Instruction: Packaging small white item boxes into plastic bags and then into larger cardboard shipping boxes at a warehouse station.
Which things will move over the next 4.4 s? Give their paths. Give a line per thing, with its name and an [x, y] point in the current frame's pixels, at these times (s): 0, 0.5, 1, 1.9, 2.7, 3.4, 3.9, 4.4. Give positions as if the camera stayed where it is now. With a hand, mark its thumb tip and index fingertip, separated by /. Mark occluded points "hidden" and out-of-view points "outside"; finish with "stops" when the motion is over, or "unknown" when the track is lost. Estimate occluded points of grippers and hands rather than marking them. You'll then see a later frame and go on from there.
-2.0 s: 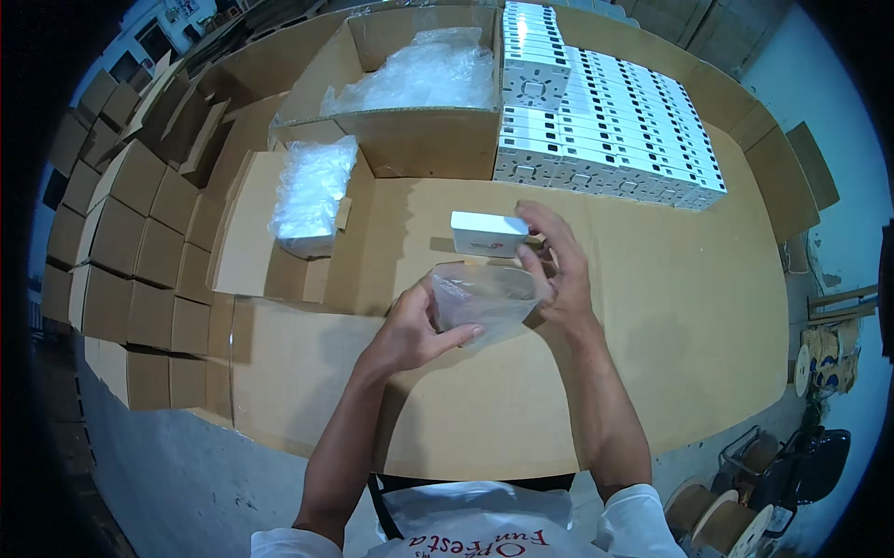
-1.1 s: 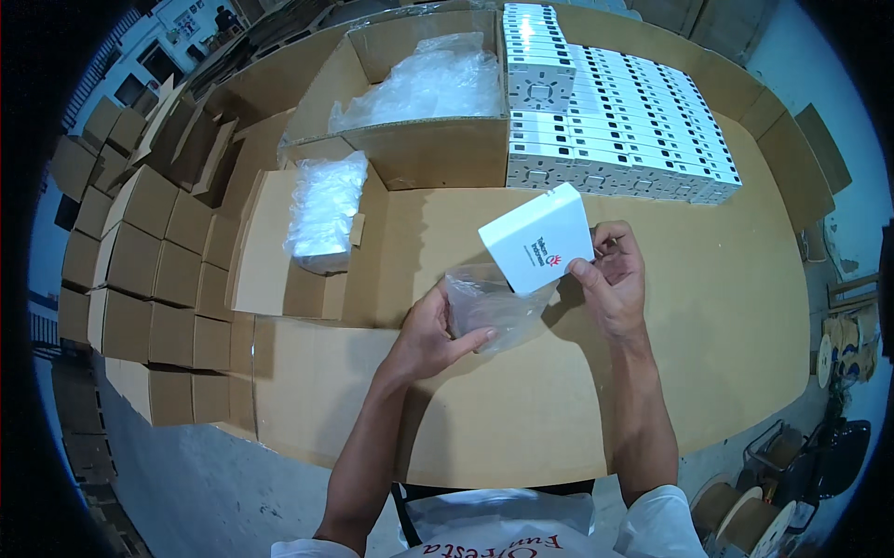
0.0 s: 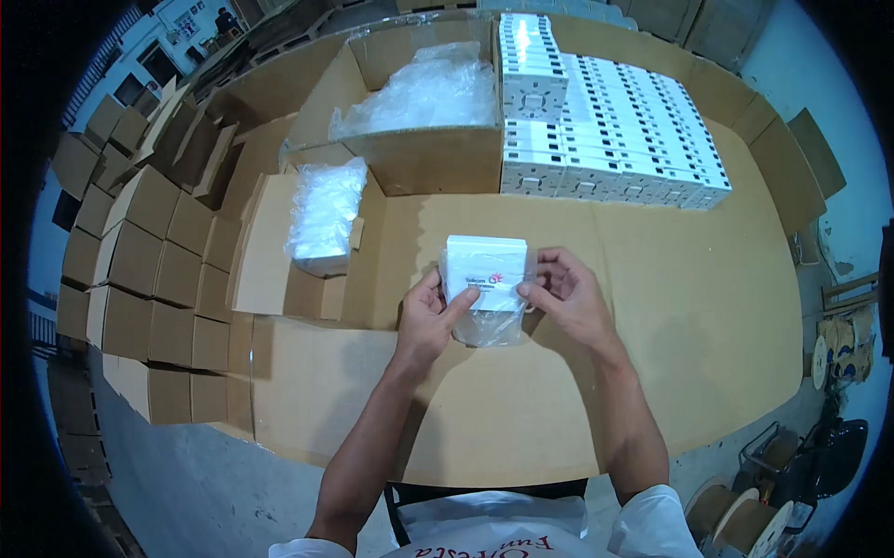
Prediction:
small white box with logo: [485, 273] [491, 290] [499, 270] [503, 312] [495, 294] [484, 297] [392, 262] [311, 284]
clear plastic bag: [485, 299] [491, 287] [499, 268] [503, 318] [495, 288] [485, 296] [392, 258] [310, 283]
left hand: [477, 290]/[473, 268] [473, 271]/[472, 257] [461, 258]/[474, 250] [466, 341]/[482, 327] [447, 273]/[472, 280] [465, 312]/[465, 280] [444, 335]/[443, 301] [449, 364]/[452, 359]
right hand: [520, 284]/[525, 258] [528, 263]/[520, 252] [550, 249]/[531, 239] [538, 340]/[524, 331] [529, 299]/[510, 290] [494, 314]/[489, 295] [393, 284]/[390, 260] [302, 293]/[293, 276]

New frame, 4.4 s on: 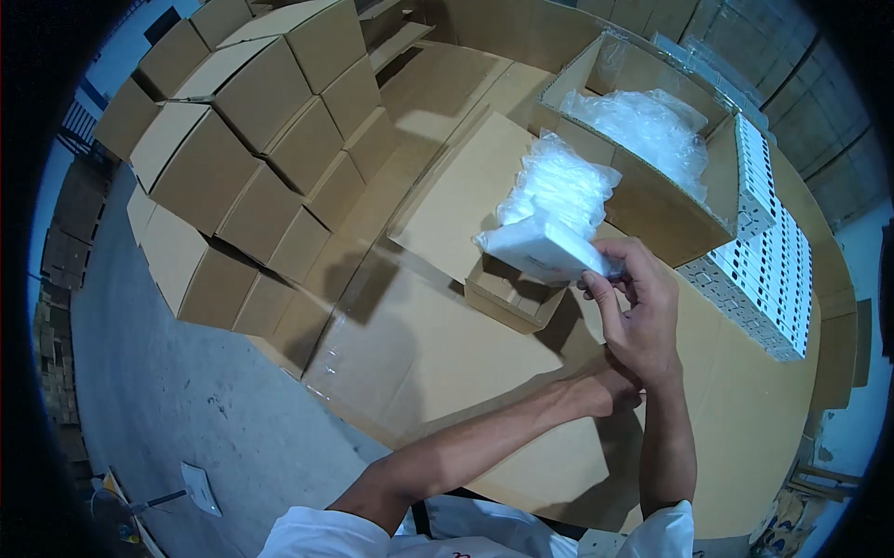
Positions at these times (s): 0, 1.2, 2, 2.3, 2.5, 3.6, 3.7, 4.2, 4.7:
clear plastic bag: [545, 247] [564, 247] stops
small white box with logo: [754, 220] [754, 220] [754, 220] [766, 198] [767, 209] [684, 322] [687, 313] [682, 319] [689, 318]
left hand: [632, 398]/[638, 395] [666, 395]/[672, 381] [700, 383]/[706, 370] [702, 383]/[706, 370] [703, 382]/[707, 370] [691, 315]/[689, 299] [694, 326]/[691, 291] [679, 333]/[688, 278] [723, 324]/[721, 265]
right hand: [593, 274]/[596, 248] [599, 282]/[605, 254] [799, 232]/[812, 211] [790, 233]/[806, 211] [791, 231]/[806, 214] [712, 366]/[727, 349] [712, 358]/[724, 345] [708, 350]/[728, 335] [717, 349]/[735, 326]

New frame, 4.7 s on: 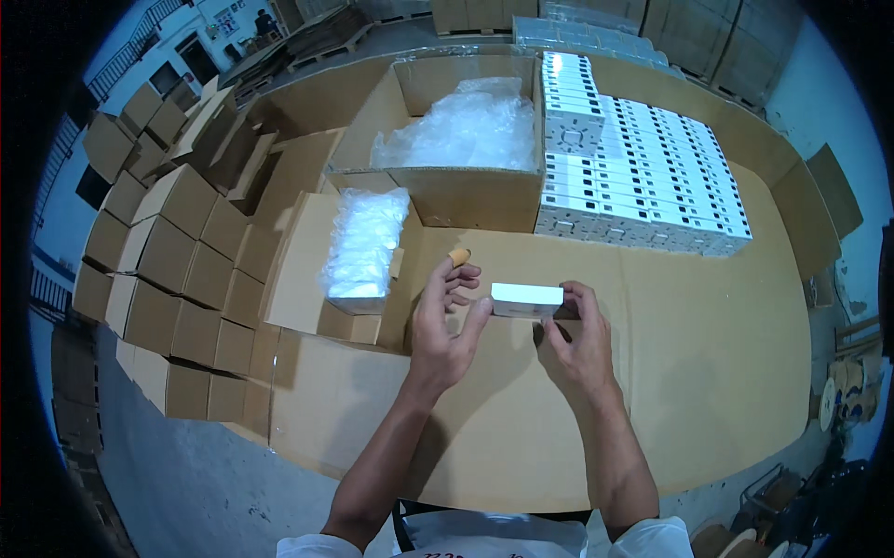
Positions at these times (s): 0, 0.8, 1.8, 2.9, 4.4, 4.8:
small white box with logo: [527, 300] [541, 319] [531, 305] stops
clear plastic bag: hidden hidden [481, 156] [530, 382] [501, 413] [510, 402]
left hand: [492, 303]/[462, 252] [435, 153]/[443, 128] [453, 222]/[448, 157] [509, 398]/[522, 355] [497, 371]/[501, 353] [480, 385]/[476, 332]
right hand: [550, 320]/[564, 288] [572, 328]/[586, 287] [592, 334]/[614, 295] [568, 388]/[573, 379] [539, 378]/[537, 380] [543, 388]/[549, 386]

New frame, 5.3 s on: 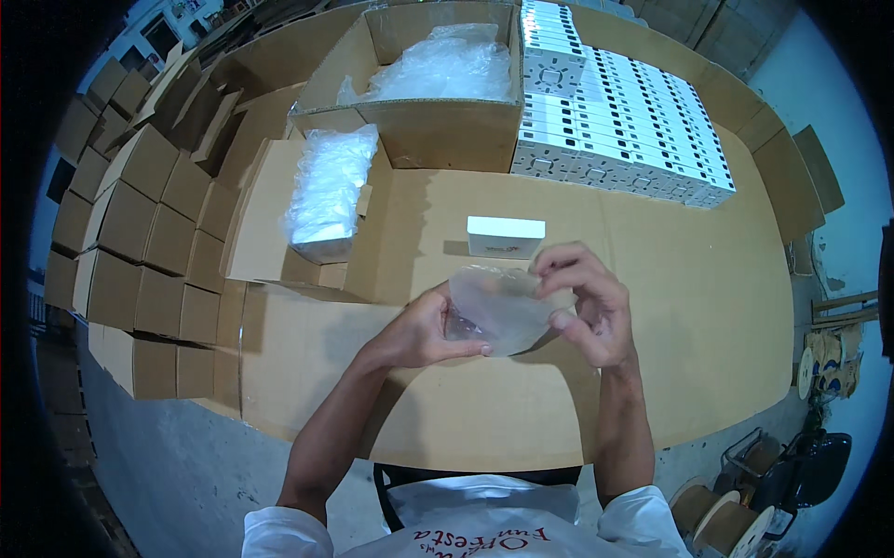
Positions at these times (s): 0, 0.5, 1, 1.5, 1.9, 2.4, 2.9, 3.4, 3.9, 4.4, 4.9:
small white box with logo: [506, 237] [506, 237] [551, 205] [557, 226] [545, 230] [542, 264] [517, 278] [496, 269] [487, 266] [485, 272] [498, 275]
clear plastic bag: [500, 308] [509, 309] [510, 306] [508, 306] [507, 307] [499, 312] [498, 309] [487, 293] [485, 289] [485, 268] [491, 268]
left hand: [488, 353]/[493, 287] [489, 348]/[496, 286] [490, 344]/[497, 283] [489, 343]/[495, 281] [488, 343]/[493, 282] [490, 342]/[494, 283] [497, 330]/[495, 289] [478, 284]/[479, 266] [441, 258]/[468, 257] [423, 248]/[454, 224] [451, 263]/[463, 236]
right hand: [552, 313]/[547, 296] [545, 256]/[549, 213] [578, 236]/[594, 217] [590, 256]/[605, 240] [580, 258]/[597, 239] [582, 266]/[595, 241] [551, 277]/[566, 258] [536, 268]/[540, 254] [532, 261]/[529, 265] [540, 260]/[538, 256] [545, 267]/[545, 258]

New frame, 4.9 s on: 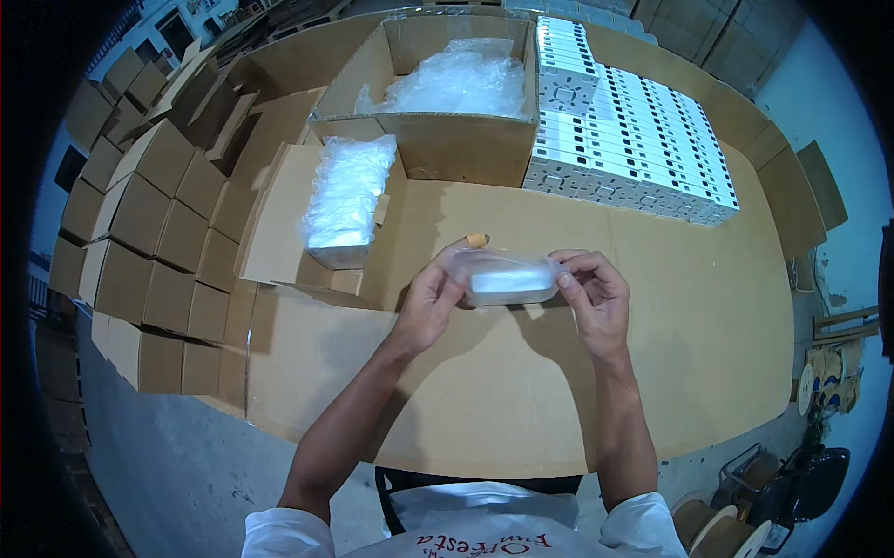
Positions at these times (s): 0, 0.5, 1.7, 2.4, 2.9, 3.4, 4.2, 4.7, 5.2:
small white box with logo: [510, 285] [505, 284] [502, 289] [506, 289] [499, 297] [477, 199] [336, 259] [332, 262] [326, 264]
clear plastic bag: [506, 278] [505, 280] [502, 281] [505, 285] [500, 296] [476, 197] [333, 261] [328, 261] [325, 262]
left hand: [468, 271]/[479, 246] [484, 290]/[484, 261] [460, 271]/[474, 283] [456, 265]/[473, 271] [469, 316]/[465, 287] [460, 317]/[454, 270] [451, 319]/[450, 309] [462, 312]/[467, 286] [465, 313]/[468, 283]
right hand: [556, 278]/[557, 269] [529, 291]/[531, 261] [538, 278]/[538, 255] [518, 306]/[516, 280] [505, 314]/[506, 295] [480, 220]/[483, 198] [329, 255]/[322, 231] [325, 267]/[318, 244] [327, 269]/[312, 250]

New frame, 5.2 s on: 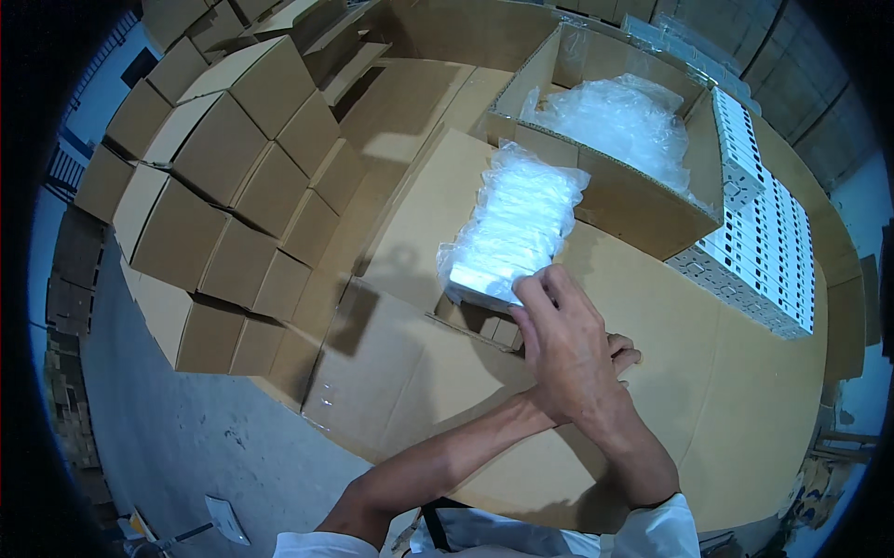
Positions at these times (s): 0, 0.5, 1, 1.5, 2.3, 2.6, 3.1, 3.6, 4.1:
small white box with logo: [743, 184] [743, 184] [743, 184] [743, 184] [760, 190] [758, 256] [660, 339] [665, 336] [676, 334]
left hand: [620, 384]/[635, 357] [627, 384]/[641, 354] [672, 375]/[679, 345] [687, 384]/[699, 357] [686, 391]/[696, 362] [671, 379]/[679, 341] [654, 342]/[654, 312] [653, 349]/[653, 289] [668, 360]/[665, 289]
right hand: [522, 316]/[521, 294] [536, 316]/[542, 298] [701, 300]/[716, 258] [795, 199]/[810, 167] [795, 217]/[805, 197] [785, 291]/[798, 270] [687, 390]/[705, 368] [691, 363]/[709, 352] [692, 362]/[713, 342]

